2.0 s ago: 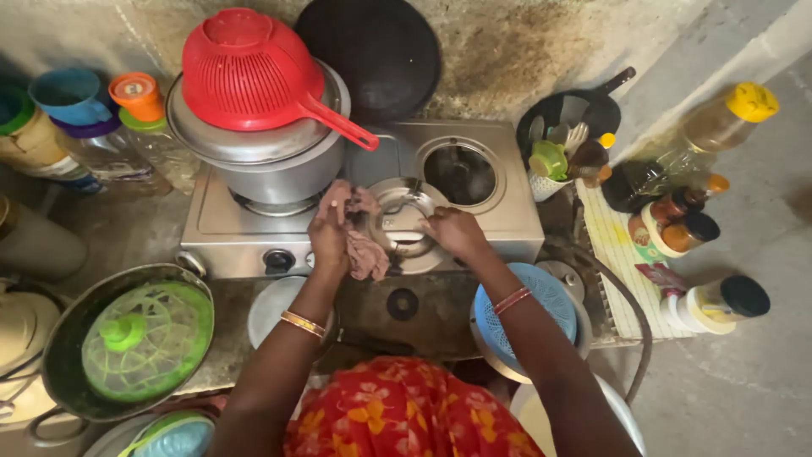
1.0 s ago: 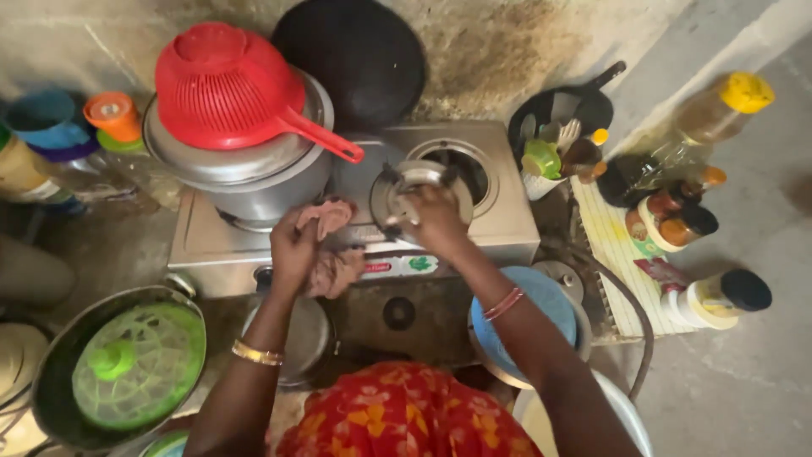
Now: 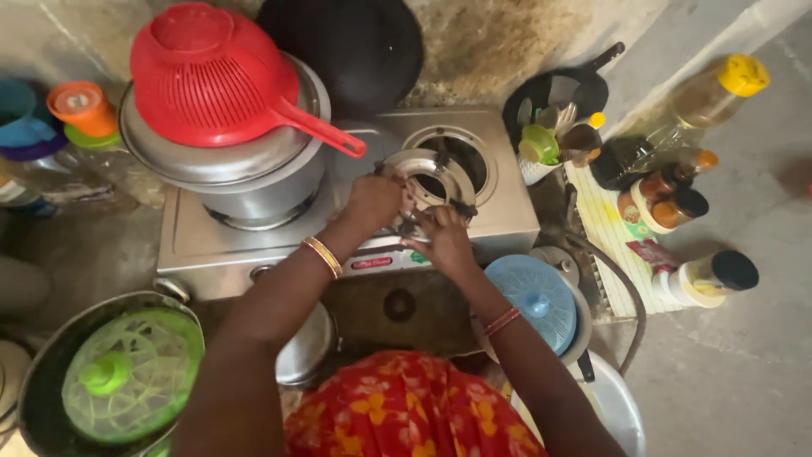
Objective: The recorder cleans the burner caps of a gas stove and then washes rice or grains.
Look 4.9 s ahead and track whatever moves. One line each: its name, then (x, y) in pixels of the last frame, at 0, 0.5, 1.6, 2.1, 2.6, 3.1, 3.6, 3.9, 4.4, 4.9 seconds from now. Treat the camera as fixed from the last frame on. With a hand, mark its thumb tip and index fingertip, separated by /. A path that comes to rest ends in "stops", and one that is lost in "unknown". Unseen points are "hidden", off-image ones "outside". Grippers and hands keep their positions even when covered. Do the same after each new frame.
steel burner ring with black prongs: (424, 190) (420, 193) (417, 192) (415, 192) (412, 192) (393, 193) (415, 197) (396, 194) stops
pink cleaning cloth: (402, 203) (351, 276) (386, 226) (388, 222) (389, 208) (413, 213) (392, 185) (454, 198) (416, 236) (418, 223)
left hand: (389, 203)/(392, 185) (365, 264)/(374, 263) (391, 222)/(400, 210) (386, 229)/(395, 218) (383, 241)/(382, 221) (408, 198)/(413, 181) (371, 180)/(379, 168) (435, 243)/(443, 223) (400, 246)/(396, 213) (397, 243)/(395, 214)
right hand: (404, 244)/(414, 210) (404, 248)/(412, 212) (403, 250)/(422, 200) (406, 249)/(417, 222) (403, 247)/(417, 219) (399, 250)/(405, 226) (396, 251)/(400, 219) (450, 200)/(438, 186) (421, 253)/(404, 225) (421, 235)/(402, 225)

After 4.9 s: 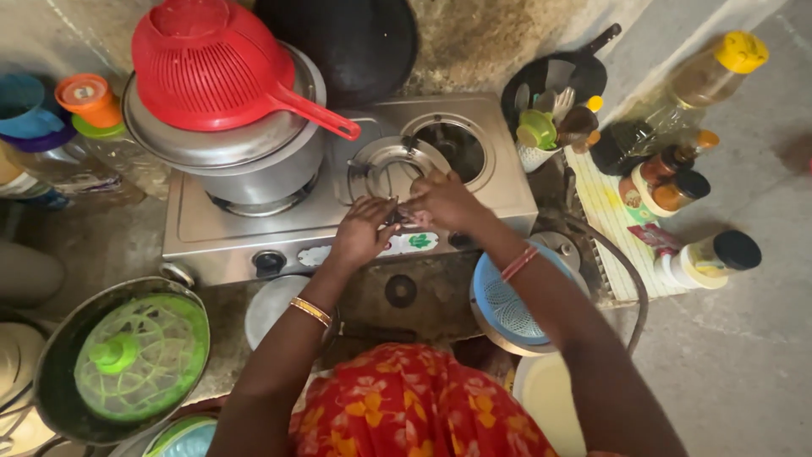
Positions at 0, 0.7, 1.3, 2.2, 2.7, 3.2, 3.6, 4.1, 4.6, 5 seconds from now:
steel burner ring with black prongs: (397, 175) (397, 179) (400, 181) (380, 177) (379, 178) (394, 183) stops
pink cleaning cloth: (416, 209) (437, 207) (411, 232) (431, 201) (423, 212) (460, 230) (435, 179) (475, 221) (436, 176) (443, 174)
left hand: (396, 229)/(394, 200) (393, 230)/(392, 201) (393, 231)/(392, 201) (417, 214)/(409, 199) (397, 220)/(400, 211) (384, 211)/(393, 198) (426, 234)/(423, 210) (416, 234)/(417, 216) stops
right hand: (419, 221)/(400, 211) (431, 209)/(431, 199) (413, 242)/(401, 218) (430, 207)/(416, 195) (431, 219)/(414, 204) (452, 232)/(436, 216) (449, 212)/(423, 185) (455, 207)/(447, 200) (458, 204)/(437, 197) (447, 195)/(428, 181)

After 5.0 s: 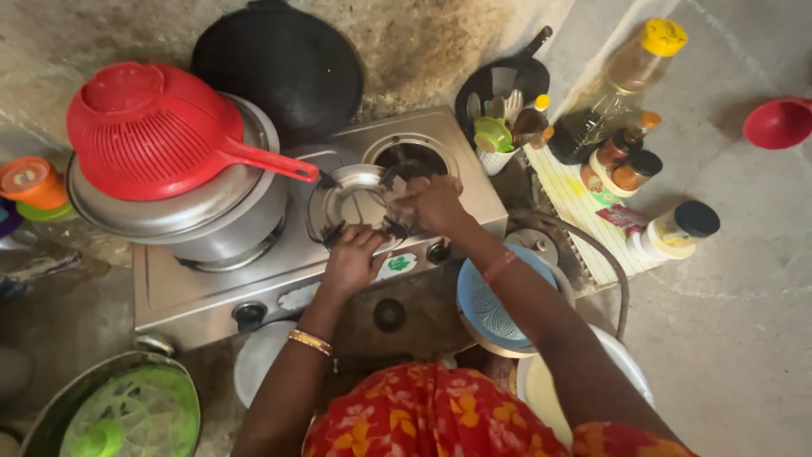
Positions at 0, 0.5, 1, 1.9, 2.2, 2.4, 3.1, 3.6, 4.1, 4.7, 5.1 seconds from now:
steel burner ring with black prongs: (357, 207) (357, 210) (359, 207) (368, 203) (362, 202) (362, 206) (356, 207) (354, 204) (349, 210) (342, 216) (342, 216)
pink cleaning cloth: (409, 193) (425, 197) (418, 193) (418, 241) (415, 224) (442, 188) (408, 194) (398, 187) (452, 230) (406, 296) (422, 256)
left hand: (388, 254)/(387, 238) (387, 256)/(384, 239) (388, 252)/(386, 236) (396, 251)/(377, 214) (390, 245)/(375, 212) (376, 249)/(365, 216) (391, 255)/(388, 233) (388, 256)/(385, 232) (378, 255)/(374, 230) (390, 288)/(375, 251) (346, 268)/(340, 251)
right hand: (415, 213)/(395, 202) (393, 213)/(390, 197) (415, 212)/(402, 197) (408, 234)/(392, 230) (414, 229)/(393, 228) (440, 206)/(432, 203) (443, 225)/(387, 207) (403, 200)/(385, 194) (450, 237)/(436, 223) (404, 282)/(388, 261) (404, 228)/(401, 213)

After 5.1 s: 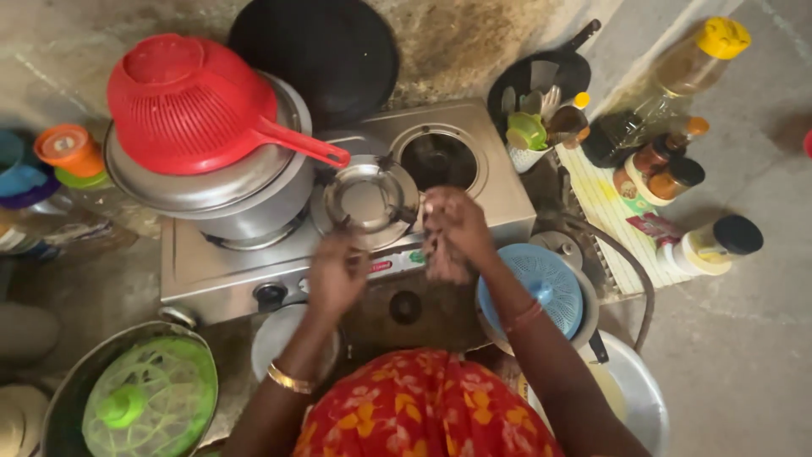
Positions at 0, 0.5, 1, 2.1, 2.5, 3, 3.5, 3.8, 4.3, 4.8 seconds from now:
steel burner ring with black prongs: (364, 201) (405, 224) (391, 204) (405, 201) (395, 211) (409, 189) (397, 194) (397, 185) (391, 195) (415, 176)
pink cleaning cloth: (441, 248) (482, 254) (433, 164) (415, 188) (411, 194) (422, 197) (411, 173) (417, 176) (405, 163) (449, 177)
left hand: (364, 254)/(359, 236) (393, 260)/(386, 221) (377, 185)/(378, 167) (376, 167)/(374, 168) (388, 167)/(381, 162) (383, 165)/(375, 167) (389, 162)/(376, 165) (363, 167)/(359, 170) (367, 174)/(362, 173) (367, 190)/(349, 177)
right hand: (426, 217)/(423, 202) (462, 221)/(456, 213) (411, 182)/(398, 169) (408, 148)/(397, 133) (417, 164)/(410, 137) (423, 168)/(418, 140) (401, 170)/(390, 152) (431, 153)/(434, 117) (393, 164)/(380, 142) (463, 133)/(465, 120)

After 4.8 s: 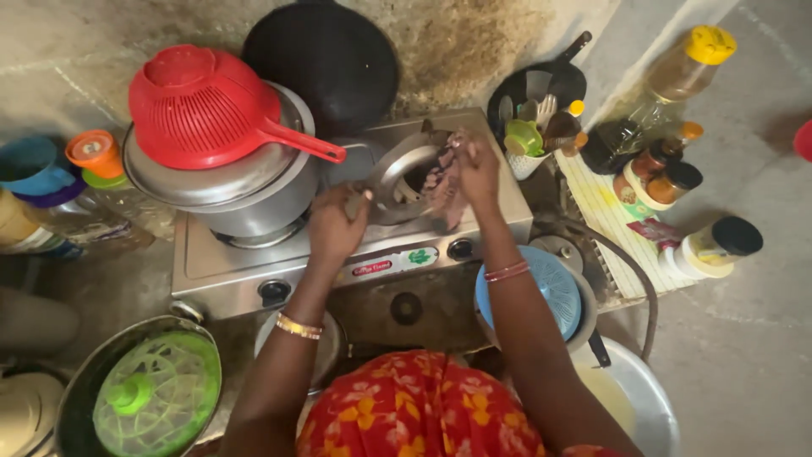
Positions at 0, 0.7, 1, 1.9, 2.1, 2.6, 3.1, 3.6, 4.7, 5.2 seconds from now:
steel burner ring with black prongs: (411, 182) (403, 185) (420, 221) (406, 195) (395, 197) (408, 197) (406, 202) (394, 213) (398, 210) (388, 205)
pink cleaning cloth: (445, 184) (434, 192) (453, 239) (419, 233) (409, 177) (464, 205) (409, 224) (421, 226) (472, 202) (437, 192)
left hand: (365, 195)/(349, 183) (359, 186)/(356, 197) (376, 225)/(367, 225) (407, 220)/(407, 200) (400, 228)/(398, 193) (389, 236)/(386, 194) (398, 258)/(398, 213) (400, 251)/(394, 208) (360, 201)/(362, 194) (411, 194)/(412, 172)
right hand: (459, 142)/(460, 130) (470, 143)/(466, 127) (488, 183)/(463, 183) (388, 200)/(375, 194) (401, 169)/(387, 162) (473, 154)/(469, 129) (390, 217)/(380, 202) (413, 181)/(405, 171) (487, 150)/(496, 141) (460, 180)/(446, 169)

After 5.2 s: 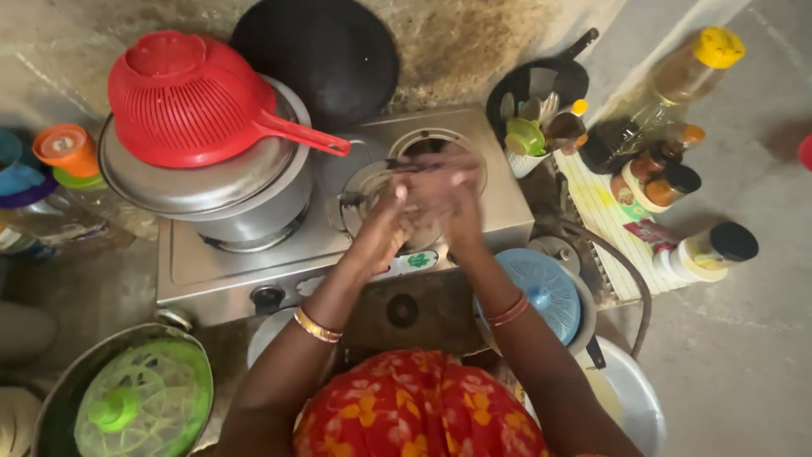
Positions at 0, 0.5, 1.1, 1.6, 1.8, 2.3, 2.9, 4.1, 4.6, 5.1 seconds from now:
pink cleaning cloth: (431, 190) (424, 225) (413, 218) (421, 183) (427, 190) (429, 193) (371, 181) (392, 198) (387, 210) (460, 200)
left hand: (405, 192)/(404, 168) (432, 224)/(439, 209) (418, 218)/(416, 214) (420, 179)/(425, 164) (422, 190)/(433, 181) (429, 198)/(439, 184) (371, 183)/(382, 172) (348, 210)/(342, 187) (345, 210)/(347, 201) (349, 215)/(352, 207)
right hand: (455, 178)/(440, 166) (439, 209)/(433, 200) (441, 211)/(429, 201) (434, 211)/(428, 204) (435, 212)/(430, 204) (433, 206)/(433, 198) (426, 208)/(428, 205) (384, 192)/(376, 168) (387, 208)/(364, 199) (443, 192)/(431, 188)

